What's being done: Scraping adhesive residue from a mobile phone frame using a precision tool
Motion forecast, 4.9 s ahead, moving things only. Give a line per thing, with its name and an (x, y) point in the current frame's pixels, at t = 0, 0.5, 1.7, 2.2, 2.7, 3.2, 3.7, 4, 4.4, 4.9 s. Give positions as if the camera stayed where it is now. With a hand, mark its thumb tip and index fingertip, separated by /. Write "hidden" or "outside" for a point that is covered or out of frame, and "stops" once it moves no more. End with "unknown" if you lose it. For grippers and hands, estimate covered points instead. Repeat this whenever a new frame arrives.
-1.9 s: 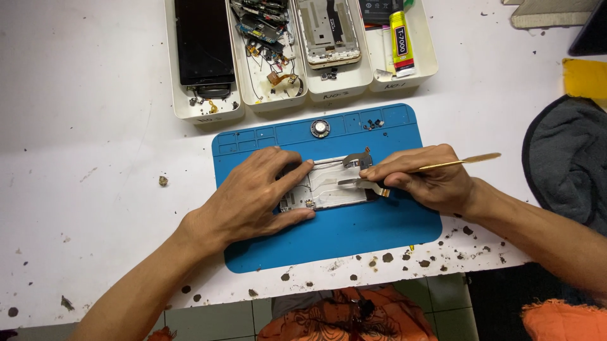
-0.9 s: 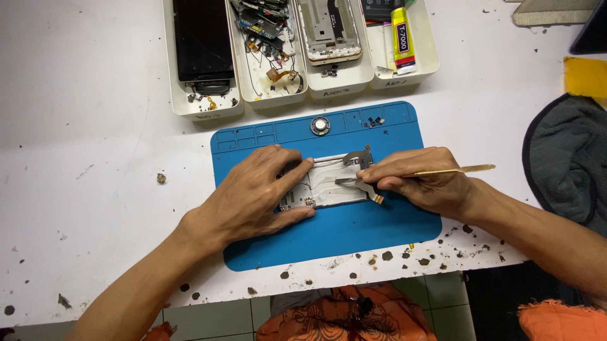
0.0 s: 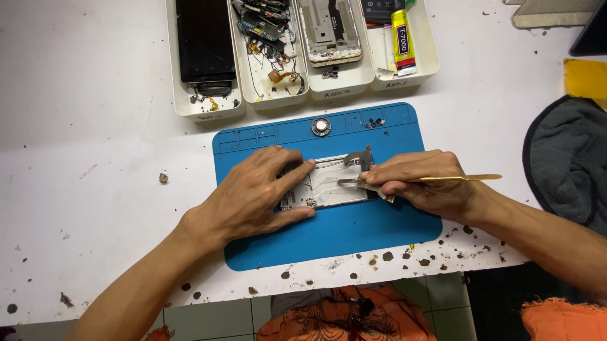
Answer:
gold metal scraping tool: (420, 179) (416, 183) (417, 176) (418, 174) (417, 174) (419, 163) (415, 169) (416, 164) (417, 168) (416, 173)
right hand: (381, 186)/(367, 181) (378, 188)/(363, 184) (380, 177)/(367, 178) (379, 176)/(367, 177) (378, 175)/(366, 176) (383, 167)/(369, 170) (378, 172)/(365, 173) (379, 166)/(366, 170) (380, 172)/(367, 174) (377, 176)/(365, 177)

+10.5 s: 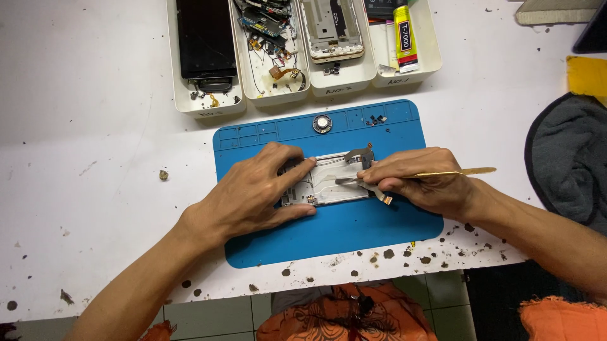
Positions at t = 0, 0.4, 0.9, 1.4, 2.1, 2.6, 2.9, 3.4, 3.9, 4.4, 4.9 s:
gold metal scraping tool: (416, 175) (419, 173) (417, 181) (418, 166) (416, 168) (417, 160) (413, 171) (430, 115) (421, 119) (434, 115) (399, 183)
left hand: (314, 208)/(314, 162) (313, 208)/(314, 161) (313, 208)/(314, 163) (313, 209)/(314, 162) (313, 207)/(314, 161) (314, 208)/(313, 162) (314, 207)/(314, 161) (316, 205)/(320, 159) (337, 229)/(345, 173) (325, 215)/(331, 157) (314, 209)/(316, 158)
right hand: (377, 181)/(363, 179) (380, 181)/(367, 179) (377, 187)/(362, 183) (382, 170)/(368, 172) (379, 170)/(366, 171) (379, 164)/(366, 166) (378, 172)/(360, 168) (416, 108)/(397, 129) (409, 119)/(396, 138) (417, 121)/(397, 135) (387, 222)/(361, 167)

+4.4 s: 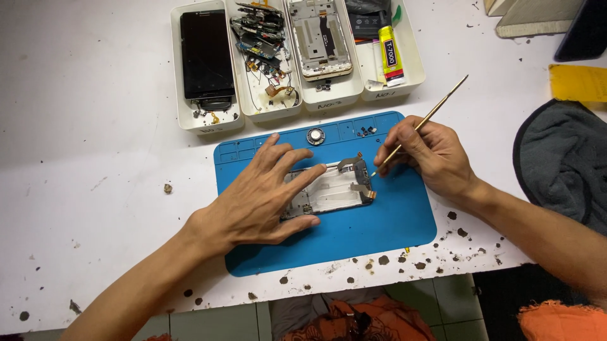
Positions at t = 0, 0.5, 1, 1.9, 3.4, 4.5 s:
gold metal scraping tool: (419, 126) (390, 191) (380, 201) (480, 155) hidden hidden
left hand: (319, 224)/(324, 168) (309, 218)/(310, 169) stops
right hand: (403, 132)/(386, 146) (380, 230)/(353, 177) (368, 241)/(336, 186) (445, 153)/(400, 138) (337, 189)/(333, 191) (360, 189)/(347, 177)

